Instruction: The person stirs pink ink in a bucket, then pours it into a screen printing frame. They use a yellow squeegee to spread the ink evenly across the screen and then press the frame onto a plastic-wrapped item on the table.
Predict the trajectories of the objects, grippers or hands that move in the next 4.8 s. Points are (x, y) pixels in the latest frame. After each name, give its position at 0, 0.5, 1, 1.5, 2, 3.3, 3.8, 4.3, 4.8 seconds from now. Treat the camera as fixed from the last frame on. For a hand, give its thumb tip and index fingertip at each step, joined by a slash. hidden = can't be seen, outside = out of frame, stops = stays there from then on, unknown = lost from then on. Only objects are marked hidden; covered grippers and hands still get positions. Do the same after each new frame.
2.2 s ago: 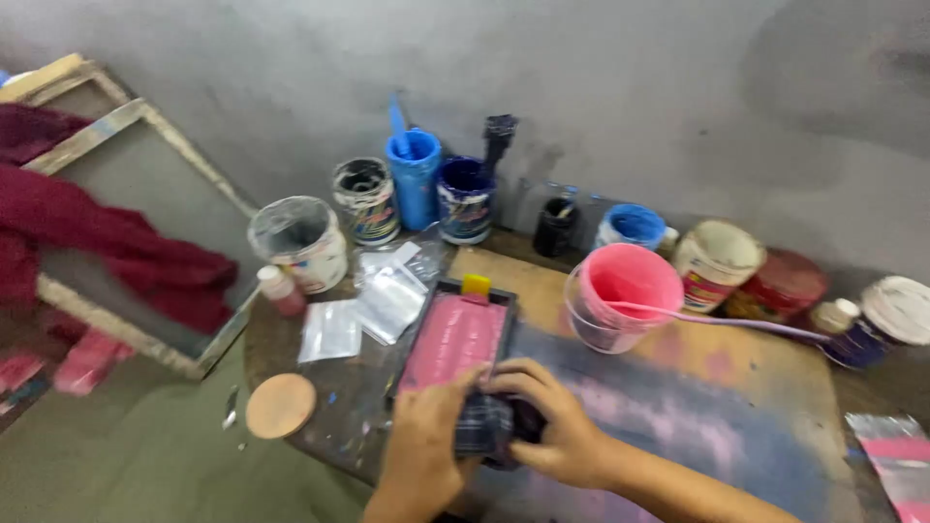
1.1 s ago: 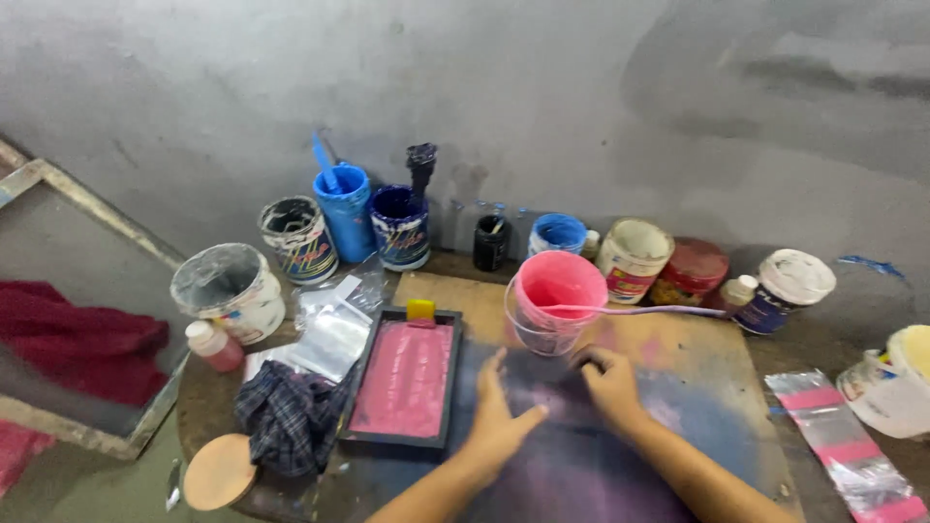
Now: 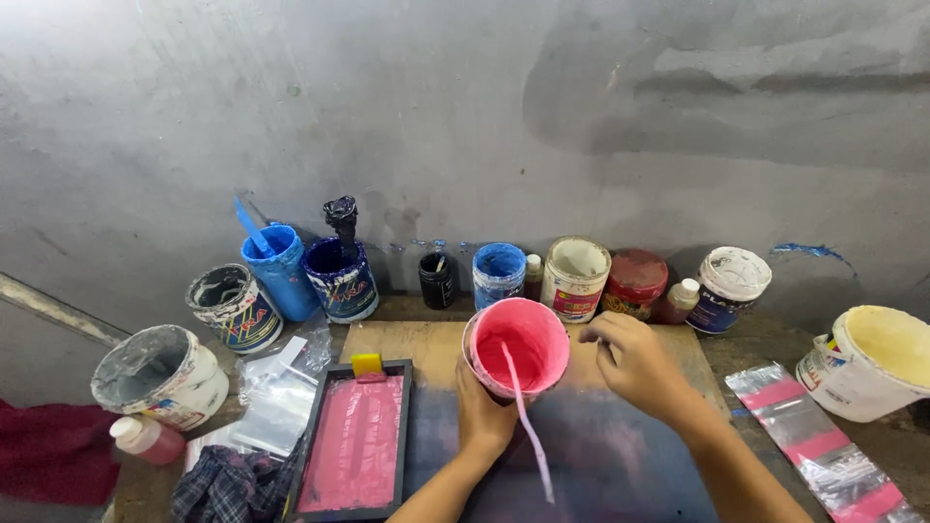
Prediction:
pink ink bucket: (516, 352) (522, 359) (523, 357) (530, 365) (532, 370) (533, 371) (542, 375) (535, 374) (533, 371)
ink-coated stirring stick: (526, 421) (564, 376) (586, 383) (602, 388) (603, 387) (595, 384) (600, 410) (597, 377) (607, 367)
left hand: (539, 395)/(476, 338) (542, 397)/(482, 334) (534, 392)/(490, 333) (533, 396)/(487, 330) (535, 397)/(497, 335) (537, 396)/(497, 331) (534, 404)/(490, 339) (540, 399)/(496, 333) (541, 398)/(504, 336)
right hand: (603, 346)/(585, 345) (596, 412)/(564, 404) (613, 384)/(606, 396) (623, 391)/(613, 401) (626, 391)/(621, 401) (621, 398)/(595, 398) (626, 426)/(600, 430) (622, 381)/(614, 383) (634, 362)/(622, 368)

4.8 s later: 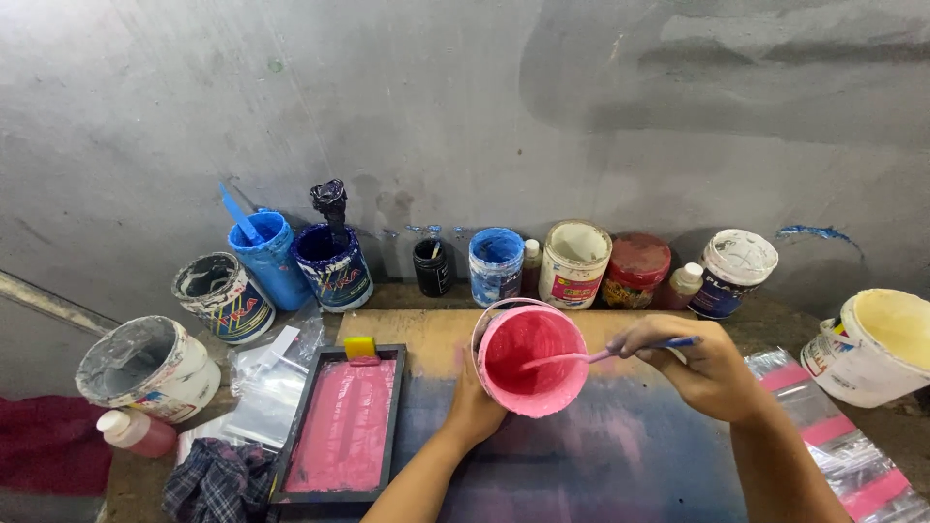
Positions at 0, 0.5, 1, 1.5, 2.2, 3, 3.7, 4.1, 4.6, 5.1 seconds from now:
ink-coated stirring stick: (607, 353) (617, 343) (623, 335) (622, 341) (609, 386) (599, 386) (604, 374) (609, 370) (599, 372) (592, 376)
right hand: (635, 349)/(623, 355) (652, 342)/(637, 348) (652, 343)/(635, 350) (647, 350)/(629, 356) (647, 405)/(611, 404) (623, 394)/(611, 400) (637, 397)/(604, 391) (633, 392)/(612, 386) (627, 394)/(605, 392) (619, 391)/(608, 393)

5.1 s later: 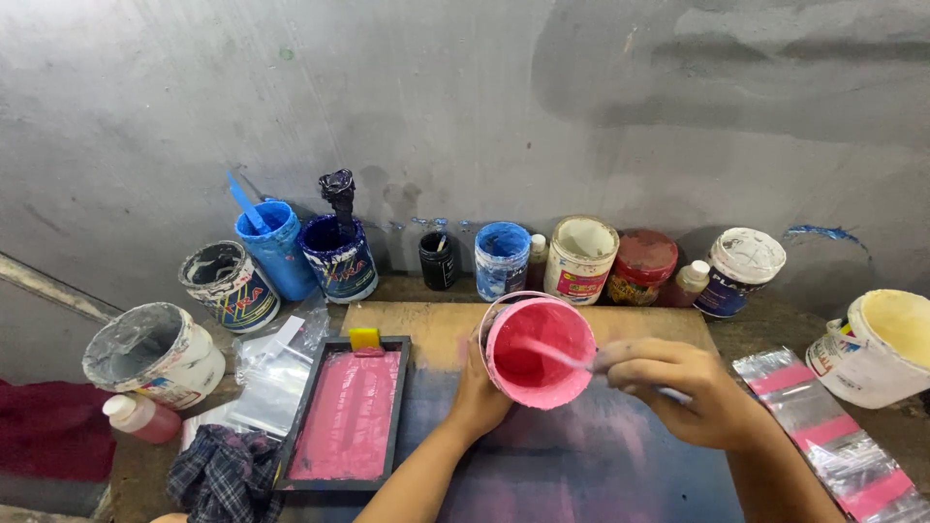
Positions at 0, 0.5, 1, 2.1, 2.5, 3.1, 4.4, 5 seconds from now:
pink ink bucket: (539, 352) (539, 353) (540, 351) (543, 354) (541, 352) (537, 344) (460, 289) (454, 286)
ink-coated stirring stick: (599, 369) (600, 376) (614, 374) (613, 369) (620, 332) (606, 321) (491, 285) (491, 285)
left hand: (539, 373)/(501, 313) (540, 378)/(507, 318) (537, 378)/(505, 318) (541, 384)/(498, 317) (539, 383)/(494, 314) (537, 381)/(494, 319) (426, 417)/(415, 377) (285, 397)/(261, 386)
right hand: (625, 385)/(614, 387) (628, 385)/(623, 394) (642, 380)/(634, 390) (634, 371)/(631, 380) (644, 337)/(629, 343) (639, 315)/(623, 320) (476, 349)/(474, 343) (310, 343)/(304, 340)

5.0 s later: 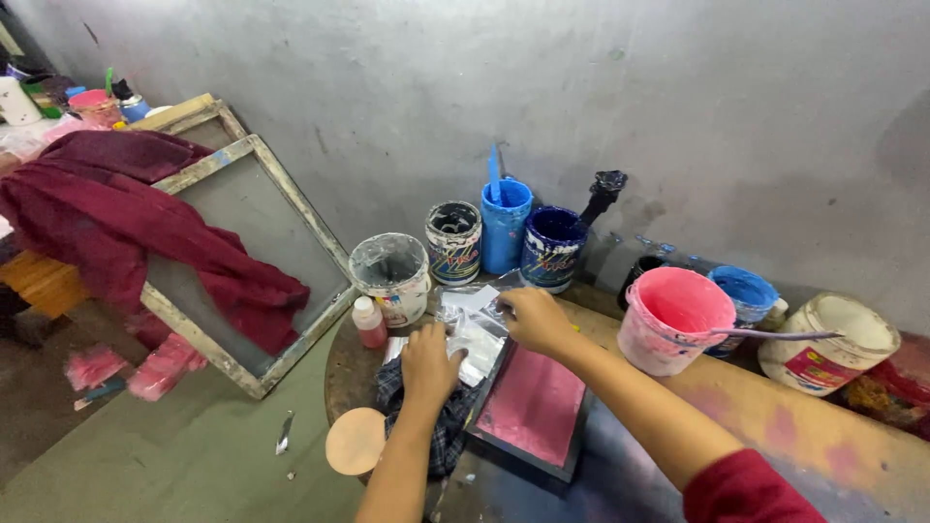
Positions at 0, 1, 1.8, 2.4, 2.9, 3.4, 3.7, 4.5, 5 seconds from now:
strip of clear plastic pouches: (477, 341) (589, 327) outside (782, 495) (768, 478) (761, 469) (771, 473) (784, 479) (777, 479)
left hand: (463, 355)/(447, 336) (448, 325)/(444, 320) outside/(709, 512) (664, 415)/(676, 371) (652, 466)/(653, 439) (644, 455)/(637, 415) (647, 452)/(640, 418) (638, 453)/(630, 417) (629, 454)/(618, 417)
right hand: (504, 317)/(499, 312) (591, 336)/(613, 354) (846, 507)/(846, 480) (805, 518)/(803, 488) (797, 516)/(794, 486) (842, 520)/(835, 491) outside/(852, 503) outside/(852, 495) outside/(849, 500)

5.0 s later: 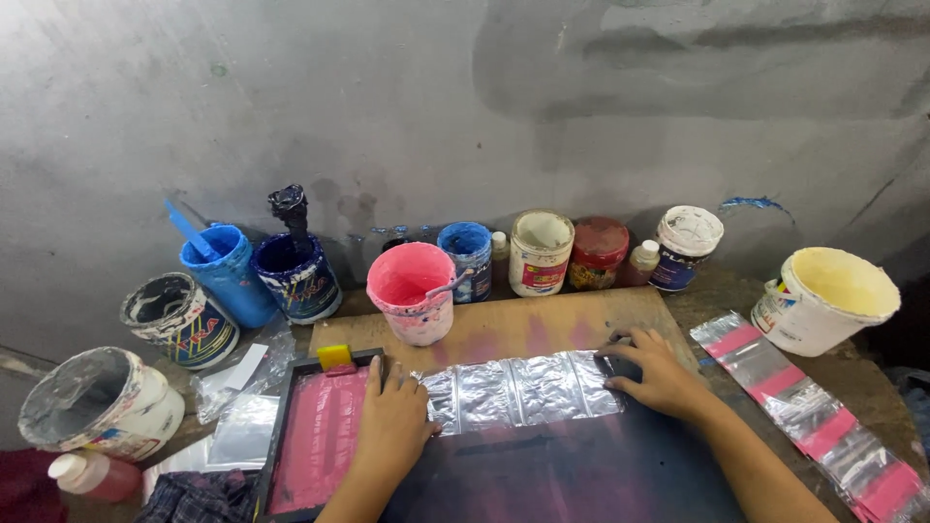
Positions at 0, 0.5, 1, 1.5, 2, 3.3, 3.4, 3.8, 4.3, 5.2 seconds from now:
strip of clear plastic pouches: (516, 391) (512, 395) (511, 396) (481, 391) stops
small black screen printing frame with yellow squeegee: (321, 437) (321, 437) (321, 437) (321, 437) (315, 437) (597, 378) (601, 378) (612, 384) stops
left hand: (438, 426)/(419, 399) (438, 430)/(416, 399) (412, 394)/(400, 378) (271, 415)/(259, 393) (271, 435)/(270, 406) (535, 423)/(555, 371) (535, 425)/(551, 367) (528, 426)/(557, 371) (524, 416)/(554, 368) (522, 410)/(555, 366)
right hand: (605, 383)/(596, 358) (608, 386)/(596, 361) (614, 362)/(606, 345) (477, 437)/(456, 414) (391, 440)/(369, 403) (653, 378)/(642, 344) (660, 375)/(646, 341) (673, 369)/(662, 338) stops

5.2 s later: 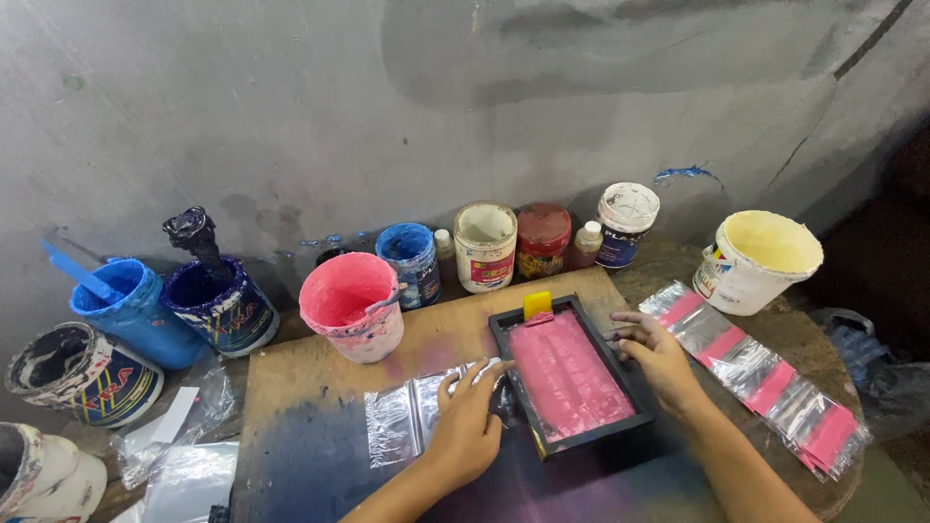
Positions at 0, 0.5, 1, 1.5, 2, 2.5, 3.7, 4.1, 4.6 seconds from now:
pink ink bucket: (353, 307) (353, 307) (353, 307) (353, 307) (361, 304) (363, 303) (403, 335) (408, 349) (408, 352)
ink-coated stirring stick: (382, 302) (382, 302) (382, 302) (382, 302) (382, 302) (382, 302) (483, 360) (476, 387) (473, 395)
left hand: (483, 418)/(512, 366) (479, 415)/(506, 370) (481, 416)/(509, 373) (451, 381)/(440, 363) (382, 355)/(328, 332) (391, 350)/(326, 328) (408, 375)/(354, 307) (406, 374)/(358, 306) (407, 378)/(362, 309)
right hand: (623, 345)/(612, 317) (616, 348)/(604, 323) (612, 352)/(602, 326) (613, 345)/(606, 324) (529, 363)/(502, 341) (417, 348)/(401, 313) (545, 389)/(532, 373) (538, 407)/(520, 397) (545, 419)/(525, 410)

